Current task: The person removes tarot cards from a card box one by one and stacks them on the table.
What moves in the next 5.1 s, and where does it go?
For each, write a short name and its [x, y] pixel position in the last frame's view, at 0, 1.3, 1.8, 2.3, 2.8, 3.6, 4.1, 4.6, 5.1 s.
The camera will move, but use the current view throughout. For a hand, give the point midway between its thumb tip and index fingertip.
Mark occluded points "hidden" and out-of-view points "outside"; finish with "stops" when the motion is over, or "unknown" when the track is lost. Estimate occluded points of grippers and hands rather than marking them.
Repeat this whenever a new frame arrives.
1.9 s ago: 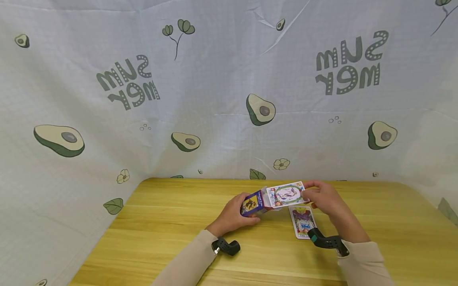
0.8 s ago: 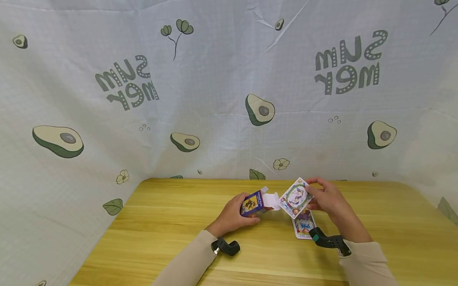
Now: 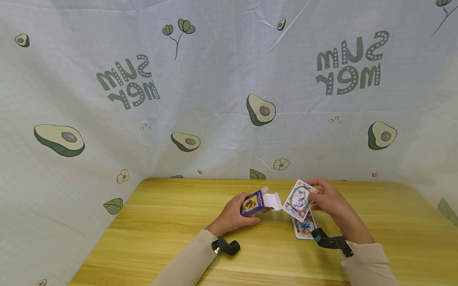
tarot card with green wreath: [300, 200] [305, 210] [306, 213] [307, 216] [306, 217] [305, 220] stops
right hand: [316, 191] [321, 199] [321, 202] [320, 204] [319, 206] [320, 209] stops

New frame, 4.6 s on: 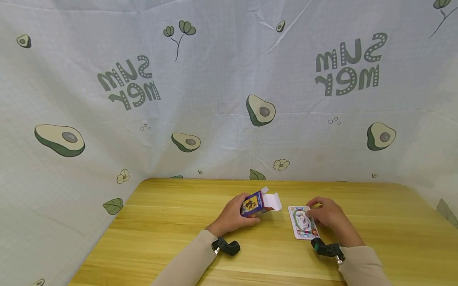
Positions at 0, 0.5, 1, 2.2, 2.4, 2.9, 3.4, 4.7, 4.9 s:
purple tarot card box: [253, 204] [253, 204] hidden [254, 204] [254, 204] [254, 204] [254, 203] [248, 193] [246, 191]
right hand: [318, 212] [317, 211] [313, 208] [303, 209] [302, 209] unknown

